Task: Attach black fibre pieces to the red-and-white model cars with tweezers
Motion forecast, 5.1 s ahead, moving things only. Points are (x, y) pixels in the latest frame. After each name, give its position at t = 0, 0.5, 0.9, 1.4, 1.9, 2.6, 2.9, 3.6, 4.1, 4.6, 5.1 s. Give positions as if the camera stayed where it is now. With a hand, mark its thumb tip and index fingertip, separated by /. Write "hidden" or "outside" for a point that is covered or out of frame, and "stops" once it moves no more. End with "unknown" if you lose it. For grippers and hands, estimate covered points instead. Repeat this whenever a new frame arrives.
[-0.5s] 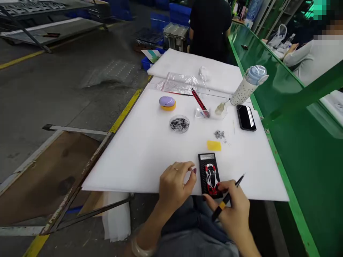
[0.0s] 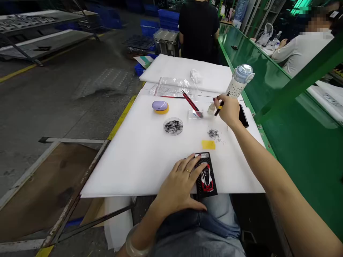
red-and-white model car on black base: (206, 175) (206, 175) (206, 175) (206, 174) (208, 178) (208, 168) stops
black tweezers with yellow band: (221, 105) (242, 166) (239, 169) (247, 168) (234, 104) (246, 129) (242, 127) (232, 129) (235, 129) (233, 142) (237, 150)
thin glue applicator needle: (215, 132) (217, 169) (218, 167) (220, 167) (219, 97) (216, 102) stops
left hand: (209, 213)/(205, 164) (206, 199)/(203, 160) (206, 198)/(203, 160) (207, 200)/(203, 161) (208, 208)/(205, 160) (216, 195)/(206, 156) (216, 201)/(207, 158) (216, 203)/(206, 158) (216, 204)/(206, 158) (219, 204)/(207, 158) (219, 203)/(205, 157)
right hand: (217, 99)/(215, 102) (227, 152)/(235, 164) (225, 154)/(232, 166) (235, 153)/(240, 165) (228, 88)/(228, 96) (240, 119)/(234, 118) (225, 126)/(229, 130) (219, 132)/(226, 132) (219, 130)/(225, 133) (216, 142)/(222, 144) (225, 148)/(233, 153)

